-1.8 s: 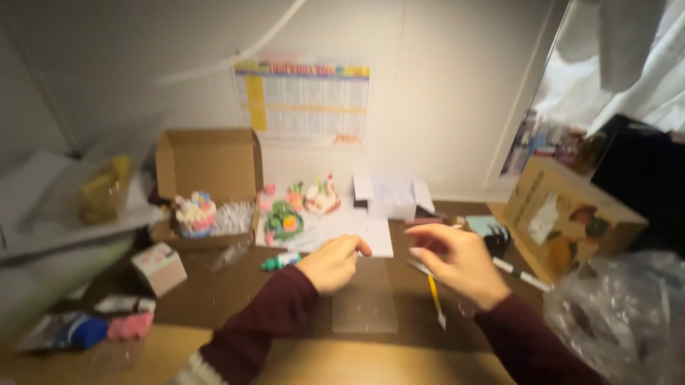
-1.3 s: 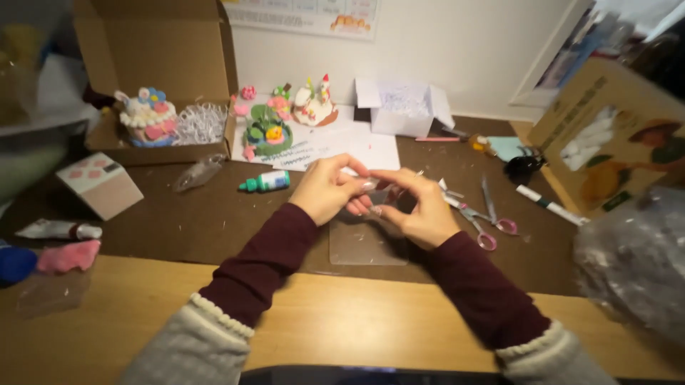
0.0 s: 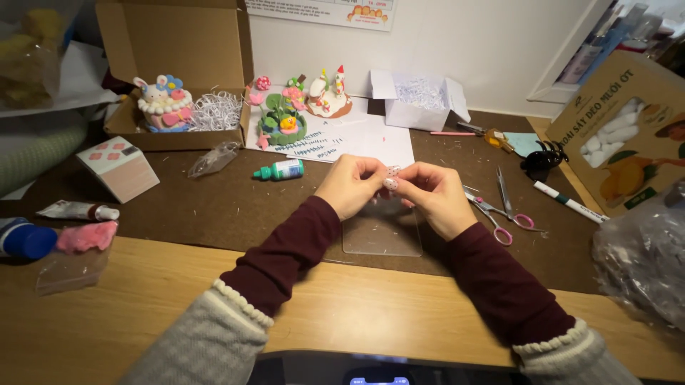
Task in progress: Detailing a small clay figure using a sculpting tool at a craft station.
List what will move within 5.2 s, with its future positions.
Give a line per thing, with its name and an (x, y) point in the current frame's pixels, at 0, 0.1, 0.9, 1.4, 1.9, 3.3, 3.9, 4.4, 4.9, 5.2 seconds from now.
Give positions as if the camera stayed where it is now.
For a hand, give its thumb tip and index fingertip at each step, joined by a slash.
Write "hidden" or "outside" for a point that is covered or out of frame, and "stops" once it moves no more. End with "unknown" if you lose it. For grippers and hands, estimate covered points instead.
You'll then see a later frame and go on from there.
small white clay piece: (392, 173) (388, 178) hidden hidden hidden hidden (390, 209) (392, 213) (389, 214) (386, 215)
left hand: (390, 177)/(393, 187) (389, 180)/(394, 194) (390, 205)/(388, 200) (374, 191)/(375, 195) (387, 196)/(376, 207) (381, 214)/(383, 208) (383, 215)/(384, 213) (388, 219)/(387, 219) (385, 220)/(384, 224) (384, 220)/(382, 225)
right hand: (389, 182)/(390, 178) (385, 193)/(386, 189) (387, 212)/(381, 208) (391, 212)/(387, 202) (385, 213)/(381, 202) (389, 212)/(390, 208) (395, 203)/(395, 209) (394, 205)/(395, 210) (392, 206)/(393, 211) (390, 207)/(391, 214)

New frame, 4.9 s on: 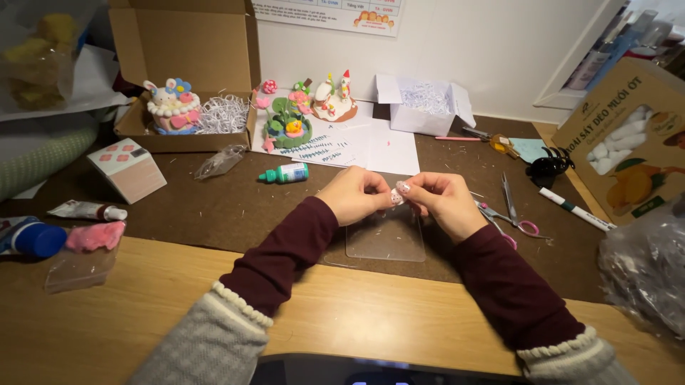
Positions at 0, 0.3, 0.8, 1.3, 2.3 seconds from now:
small white clay piece: (397, 196) (394, 197) (393, 203) (394, 197) (387, 210)
right hand: (401, 187)/(401, 192) (399, 189)/(399, 196) (397, 196)/(397, 198) (403, 190)/(400, 193) (463, 205)/(473, 199)

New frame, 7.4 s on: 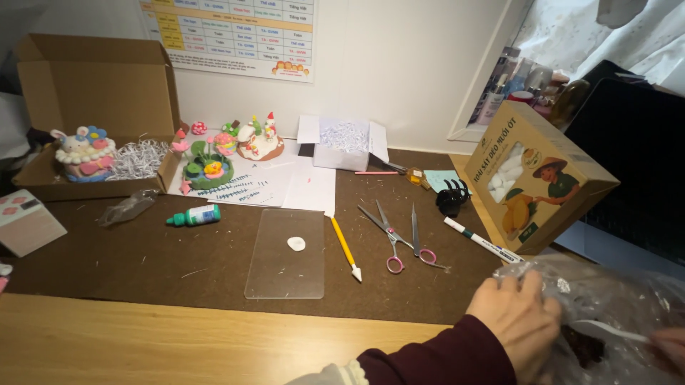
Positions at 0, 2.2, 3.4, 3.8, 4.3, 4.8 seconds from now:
crumpled clear plastic bag with dark contents: (594, 319) (592, 330) (556, 316) (560, 317) (573, 324) (570, 322)
white plastic spoon: (612, 330) (583, 350) (604, 290) (634, 310) (601, 324) (604, 328)
left hand: (560, 352)/(533, 316) (519, 346)/(508, 286) (510, 259)/(523, 264) (517, 265)/(531, 273) (527, 263)/(533, 268) (521, 256)/(525, 261)
right hand: (651, 332)/(638, 325) (620, 364)/(600, 364) (621, 274)/(612, 282) (630, 302)/(606, 305) (629, 343)/(599, 321) (617, 326)/(588, 326)

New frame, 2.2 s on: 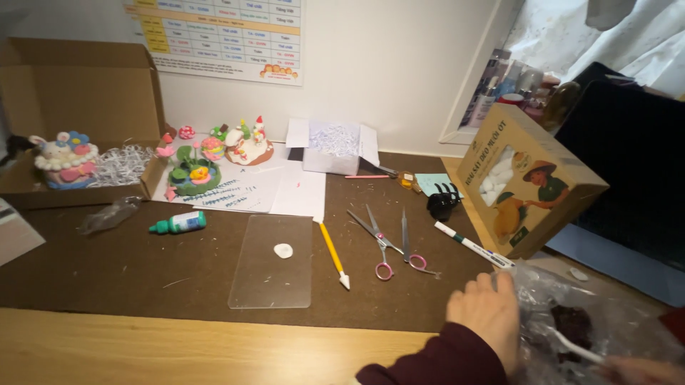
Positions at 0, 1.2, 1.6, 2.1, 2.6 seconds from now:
crumpled clear plastic bag with dark contents: (586, 329) (551, 316) (555, 317) (568, 324) (564, 322)
white plastic spoon: (578, 349) (597, 290) (627, 309) (595, 324) (598, 327)
left hand: (514, 347)/(503, 287) (504, 260)/(517, 264) (511, 266)/(525, 274) (522, 264)/(527, 269) (515, 257)/(520, 262)
right hand: (614, 362)/(594, 363) (614, 274)/(605, 282) (623, 301)/(600, 305) (623, 342)/(593, 320) (610, 325)/(582, 325)

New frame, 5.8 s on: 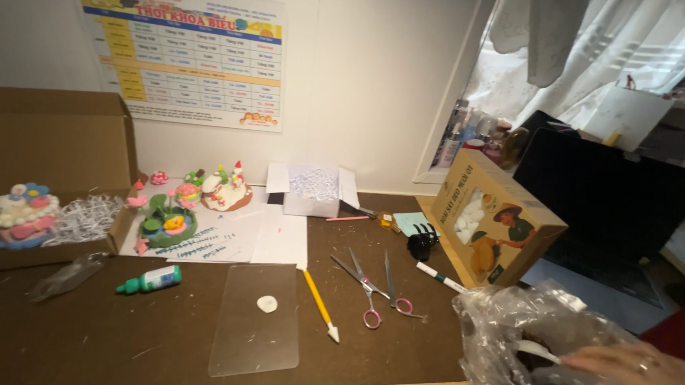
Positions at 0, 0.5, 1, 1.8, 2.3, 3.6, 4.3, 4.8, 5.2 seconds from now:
small white clay piece: (268, 304) (268, 304) (268, 304) (268, 304) (268, 304) (275, 299) (268, 287) (265, 283) (265, 281)
yellow sculpting tool with white tips: (318, 299) (318, 299) (318, 299) (325, 247) (330, 276) (350, 268) (355, 261) (350, 263) (349, 263)
right hand: outside/(564, 352) outside/(462, 357) (425, 356)/(412, 324) (344, 259)/(315, 223) (337, 251)/(318, 266) (334, 262)/(331, 261) (338, 256)/(334, 251) (334, 259)/(330, 255) (334, 260)/(329, 256)

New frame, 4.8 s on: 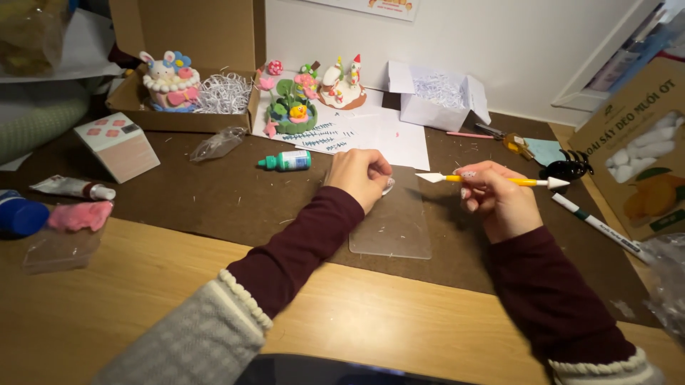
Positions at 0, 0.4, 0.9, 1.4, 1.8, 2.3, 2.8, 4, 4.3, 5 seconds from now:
yellow sculpting tool with white tips: (492, 180) (491, 181) (489, 182) (487, 183) (487, 182) (484, 184) (484, 187) (488, 182) (471, 188) (447, 209)
left hand: (384, 180)/(389, 175) (386, 177)/(390, 170) (386, 184)/(391, 178) (386, 186)/(390, 179) (386, 188)/(389, 180) (384, 188)/(388, 180) (380, 183)/(387, 179) (372, 180)/(378, 172) (376, 194)/(376, 181) (376, 193)/(379, 184)
right hand: (466, 175)/(459, 171) (466, 176)/(458, 171) (463, 176)/(456, 173) (460, 178)/(452, 174) (459, 179)/(453, 176) (458, 181)/(450, 176) (456, 182)/(449, 178) (459, 182)/(452, 174) (446, 188)/(438, 180) (417, 201)/(419, 196)

